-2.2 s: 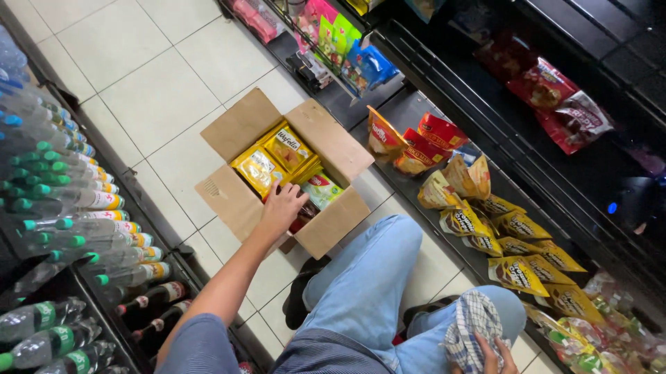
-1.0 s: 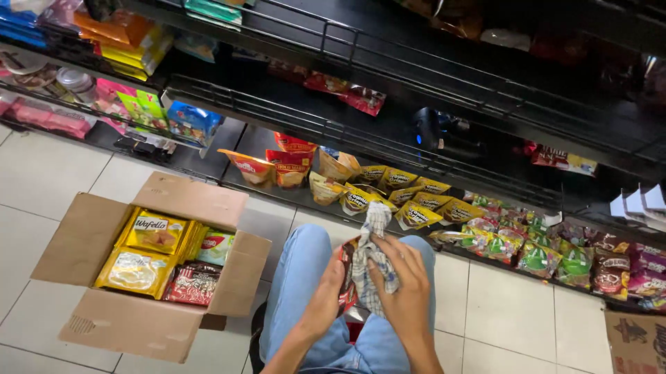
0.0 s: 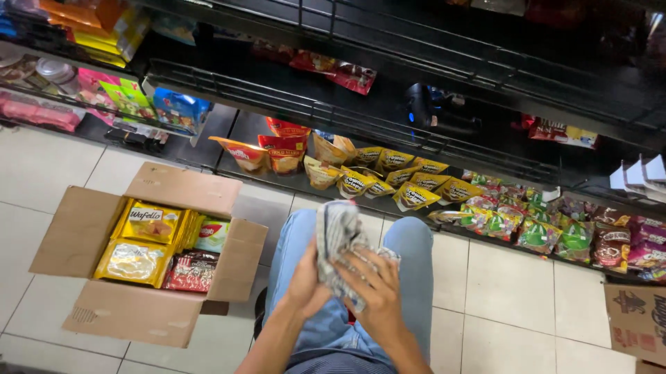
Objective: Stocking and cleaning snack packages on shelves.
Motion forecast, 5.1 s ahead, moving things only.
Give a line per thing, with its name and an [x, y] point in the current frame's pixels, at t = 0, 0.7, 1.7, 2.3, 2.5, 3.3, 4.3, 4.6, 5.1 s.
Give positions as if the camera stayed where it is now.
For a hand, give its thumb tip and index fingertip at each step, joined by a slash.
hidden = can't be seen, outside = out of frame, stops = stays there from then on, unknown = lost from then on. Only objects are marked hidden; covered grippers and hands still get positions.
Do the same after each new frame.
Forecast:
red chocolate wafer packet: [339, 260] [328, 241] [336, 281] [345, 294] [328, 243] [327, 253] [329, 286] [335, 257] [313, 241]
white checkered cloth: [344, 249] [365, 248] [357, 251] [339, 239] [325, 247] [355, 264] [416, 261] [411, 287] [423, 311]
left hand: [323, 238]/[350, 228] [298, 226]/[330, 216] [316, 247]/[349, 242] [340, 264]/[353, 261] [299, 234]/[329, 216] [317, 239]/[335, 236] [326, 250]/[358, 246] [307, 229]/[330, 236] [305, 235]/[299, 215]
right hand: [346, 292]/[338, 259] [382, 279]/[374, 252] [362, 281]/[357, 241] [353, 279]/[347, 242] [347, 298]/[334, 265] [368, 276]/[367, 251] [446, 282]/[447, 250] [412, 291]/[422, 243] [444, 130]/[444, 104]

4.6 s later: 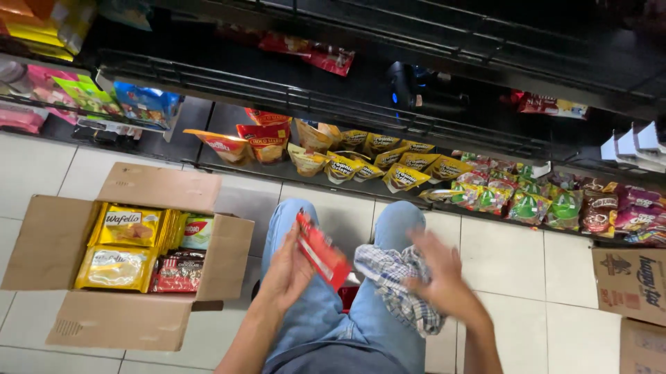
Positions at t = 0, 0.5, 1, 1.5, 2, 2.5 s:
red chocolate wafer packet: [322, 250] [296, 238] [288, 221] [290, 196] [289, 207] [288, 237]
white checkered cloth: [398, 284] [411, 311] stops
black handheld barcode scanner: [414, 89] [414, 89] [431, 106] [369, 254] [373, 231] [414, 70]
left hand: [291, 225]/[315, 230] [288, 233]/[280, 211] [267, 212]/[270, 194] [279, 212]/[267, 195] [264, 214]/[265, 193] [254, 212]/[288, 192]
right hand: [402, 279]/[410, 229] [426, 111]/[425, 82] [445, 131]/[451, 99] [360, 268]/[360, 251] [367, 258]/[368, 250] [420, 102]/[430, 61]

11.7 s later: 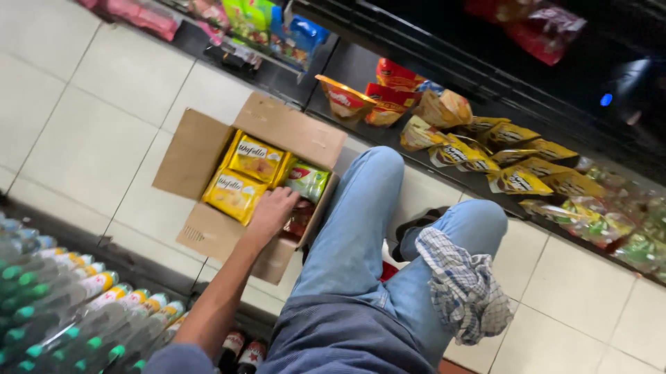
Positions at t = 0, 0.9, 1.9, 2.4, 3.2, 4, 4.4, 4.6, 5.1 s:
red chocolate wafer packet: [298, 219] [418, 223] [407, 241] [410, 218] [394, 199] [397, 230] [398, 245] [398, 239] [411, 232]
white checkered cloth: [464, 285] [454, 239] [450, 224] [439, 225] [432, 243] [406, 240] [432, 233] [454, 236] [447, 236]
left hand: [289, 205]/[295, 198] [388, 179]/[428, 187] [402, 212]/[424, 216] [391, 177]/[424, 173] [370, 160]/[409, 168] [394, 202]/[404, 194] [396, 213]/[417, 235] [390, 206]/[412, 225] [403, 209]/[425, 218]
right hand: [534, 326]/[577, 281] [453, 252]/[459, 227] [436, 225]/[447, 201] [421, 238]/[428, 215] [438, 257]/[437, 236] [399, 267]/[396, 240] [436, 234]/[442, 208] [468, 232]/[470, 214] [417, 239]/[436, 207]

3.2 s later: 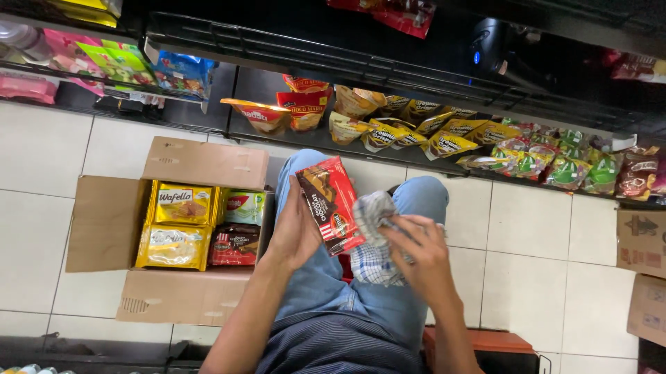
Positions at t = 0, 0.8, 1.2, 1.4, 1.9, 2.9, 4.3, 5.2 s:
red chocolate wafer packet: [331, 206] [346, 232] [353, 245] [350, 240] [360, 229] [346, 209] [364, 234] [348, 188]
white checkered cloth: [379, 237] [350, 244] [374, 228] [394, 225] [384, 231] [382, 242] [402, 232] [406, 273]
left hand: [293, 175]/[336, 169] [337, 204]/[344, 193] [341, 215]/[368, 228] [332, 211]/[360, 221] [345, 210]/[370, 210] [304, 186]/[351, 175] [351, 206]/[372, 203] [325, 180]/[338, 161]
right hand: [391, 246]/[382, 227] [355, 271]/[341, 248] [381, 225]/[377, 200] [408, 215]/[404, 198] [361, 239]/[367, 205] [359, 264]/[347, 247] [397, 227]/[397, 206] [398, 266]/[395, 248]

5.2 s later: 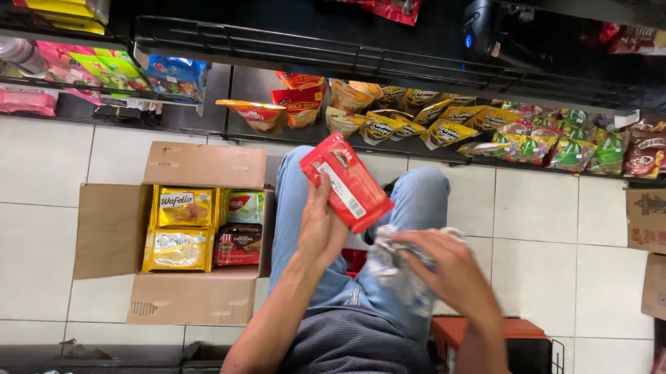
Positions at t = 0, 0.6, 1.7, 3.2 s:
red chocolate wafer packet: [346, 183] [340, 161] [352, 169] [317, 176]
white checkered cloth: [408, 265] [416, 267] [424, 269] [424, 269]
black handheld barcode scanner: [486, 32] [486, 32] [486, 32] [485, 81]
left hand: [321, 176]/[334, 157] [325, 177]/[317, 154] [352, 196]/[339, 172] [279, 165]/[297, 145]
right hand: [400, 258]/[396, 240] [401, 251]/[402, 236] [511, 62]/[521, 34] [476, 118]/[491, 92]

